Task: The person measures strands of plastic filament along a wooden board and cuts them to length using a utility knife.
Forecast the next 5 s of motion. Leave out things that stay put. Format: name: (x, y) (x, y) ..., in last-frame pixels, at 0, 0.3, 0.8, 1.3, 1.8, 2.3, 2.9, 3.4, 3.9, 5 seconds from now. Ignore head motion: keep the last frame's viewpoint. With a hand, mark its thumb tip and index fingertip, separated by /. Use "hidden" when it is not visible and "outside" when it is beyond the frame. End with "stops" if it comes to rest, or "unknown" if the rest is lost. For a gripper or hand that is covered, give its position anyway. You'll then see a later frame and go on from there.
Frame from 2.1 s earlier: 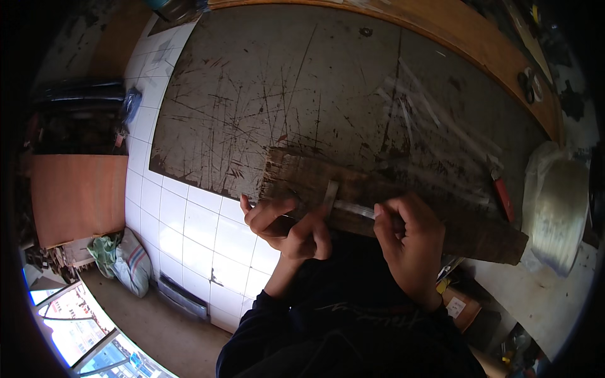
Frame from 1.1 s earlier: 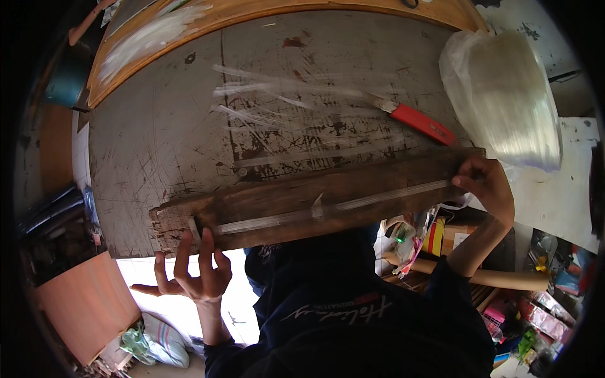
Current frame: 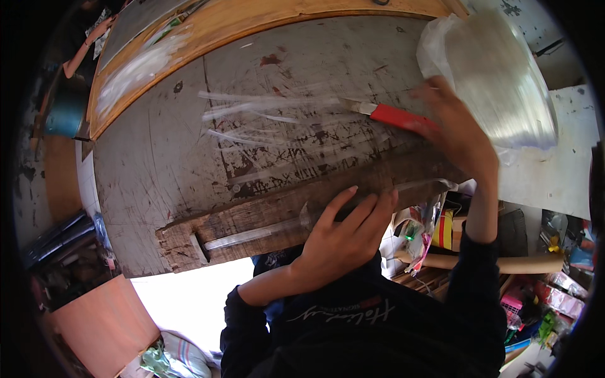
red utility knife: (395, 116) (411, 87) (406, 227) (402, 229) (399, 239) (396, 228) (475, 192) (469, 174) (485, 233) (416, 228)
clear plastic strip: (288, 225) (286, 224) (286, 224) (285, 228) (281, 239) (278, 238) (287, 221) (226, 200) (315, 59) (315, 59)
left hand: (375, 220)/(391, 197) (374, 216)/(389, 192) (372, 218)/(384, 195) (374, 217)/(383, 196) (377, 216)/(378, 200) (374, 211)/(380, 197) (354, 229)/(382, 196) (303, 135)/(341, 99) (454, 243)/(456, 220) (285, 271)/(271, 263)
right hand: (414, 119)/(420, 97) (414, 101)/(404, 75) (393, 239)/(408, 218) (391, 243)/(405, 237) (384, 249)/(402, 239) (380, 242)/(397, 233) (489, 174)/(484, 173) (480, 162)/(477, 156) (471, 211)/(467, 201) (381, 234)/(382, 219)

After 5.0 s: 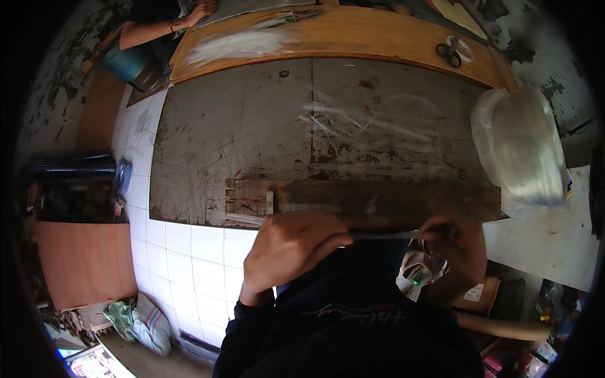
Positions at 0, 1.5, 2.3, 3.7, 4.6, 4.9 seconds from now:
red utility knife: (452, 233) (343, 204) (435, 205) (497, 196) (495, 196) (521, 199)
clear plastic strip: (380, 236) (300, 208) (342, 211) (364, 208) (348, 207) (354, 208)
left hand: (347, 243)/(338, 234) (279, 218)/(276, 212) (279, 226)/(284, 212) (290, 220)/(276, 209) (412, 233)/(424, 207) (411, 227)/(427, 208)
right hand: (422, 237)/(426, 225) (317, 208)/(323, 208) (409, 214)/(416, 208) (480, 206)/(487, 202) (478, 206)/(486, 204) (502, 194)/(510, 192)

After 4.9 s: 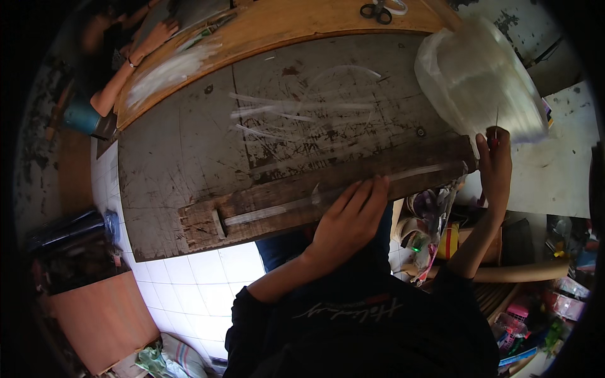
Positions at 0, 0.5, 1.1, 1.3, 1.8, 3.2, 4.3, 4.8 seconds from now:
red utility knife: (493, 140) (400, 205) (399, 204) (399, 204) (397, 215) (394, 194) (484, 183) (490, 209)
clear plastic strip: (304, 202) (301, 208) (301, 211) (300, 214) (299, 223) hidden (324, 108) (324, 108)
left hand: (373, 205)/(384, 180) (368, 207)/(385, 180) (372, 208)/(385, 182) (384, 193)/(384, 181) (381, 195)/(376, 196) (379, 86)/(379, 64) (330, 252)/(337, 244) (402, 252)/(417, 228)
right hand: (470, 140)/(479, 136) (388, 218)/(402, 214) (391, 216)/(405, 212) (390, 217)/(407, 211) (385, 223)/(403, 219) (387, 200)/(399, 206) (496, 164)/(499, 165) (483, 194)/(479, 192)

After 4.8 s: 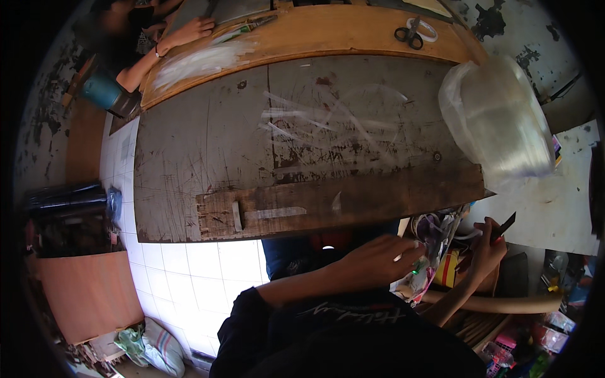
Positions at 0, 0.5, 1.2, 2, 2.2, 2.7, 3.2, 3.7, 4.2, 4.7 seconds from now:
red utility knife: (493, 236) (505, 237) (386, 259) (341, 243) (335, 224) (312, 211) (300, 212) stops
clear plastic strip: hidden (442, 247) (341, 260) (307, 243) (273, 232) (271, 217) stops
left hand: (408, 267)/(425, 246) (394, 271)/(398, 265) (324, 269)/(317, 262) (302, 247)/(291, 241) (250, 227)/(241, 227) (238, 220)/(234, 215) (240, 220)/(237, 215) (240, 220)/(238, 215) (240, 222)/(239, 217) (253, 251)/(249, 221)
right hand: (488, 221)/(484, 219) (494, 218)/(504, 206) (357, 269)/(356, 249) (313, 250)/(313, 235) (298, 232)/(310, 224) (290, 215)/(296, 212) (277, 221)/(286, 208) (280, 218)/(287, 213) (276, 217)/(285, 213) (275, 225)/(286, 210)

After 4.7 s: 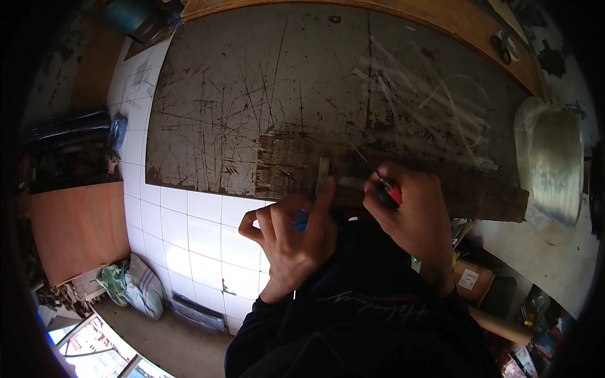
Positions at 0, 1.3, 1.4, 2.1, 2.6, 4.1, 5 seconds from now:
red utility knife: (390, 190) (512, 204) (512, 203) (507, 203) (473, 223) (464, 231) (476, 241)
clear plastic strip: (350, 182) (414, 191) (414, 190) (390, 187) (397, 190) (396, 201) (402, 189)
left hand: (314, 218)/(326, 183) (298, 214)/(313, 179) (297, 213)/(312, 179) (443, 217)/(468, 203) (449, 220)/(466, 203) (457, 216)/(460, 216) (467, 203)/(468, 197)
right hand: (360, 196)/(373, 180) (496, 205)/(505, 205) (495, 204)/(505, 204) (493, 206)/(508, 199) (467, 236)/(469, 230) (460, 237)/(462, 240) (470, 226)/(478, 226)

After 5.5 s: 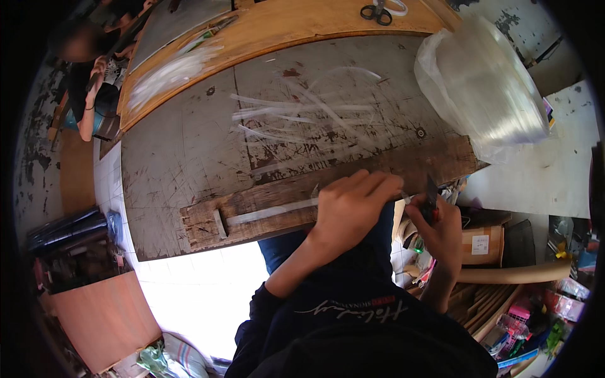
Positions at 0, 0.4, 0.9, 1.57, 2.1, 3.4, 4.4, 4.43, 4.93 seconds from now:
red utility knife: (431, 205) (432, 223) (411, 217) (290, 220) (280, 209) (368, 185) (449, 159) stops
clear plastic strip: (304, 204) (313, 144) hidden hidden hidden hidden hidden hidden hidden
clear plastic strip: hidden hidden (391, 211) (252, 224) (250, 216) (284, 206) (324, 197) (326, 196) (301, 204)
left hand: (390, 189)/(392, 186) (406, 135)/(415, 124) (382, 235)/(388, 215) (235, 227)/(227, 224) (223, 225)/(218, 217) (241, 250)/(232, 224) (233, 240)/(233, 220) (237, 240)/(236, 220) (368, 214)/(377, 191)
right hand: (407, 210)/(413, 206) (411, 231)/(416, 227) (384, 225)/(387, 218) (275, 224)/(279, 214) (265, 213)/(277, 209) (343, 198)/(358, 182) (431, 170)/(446, 165) stops

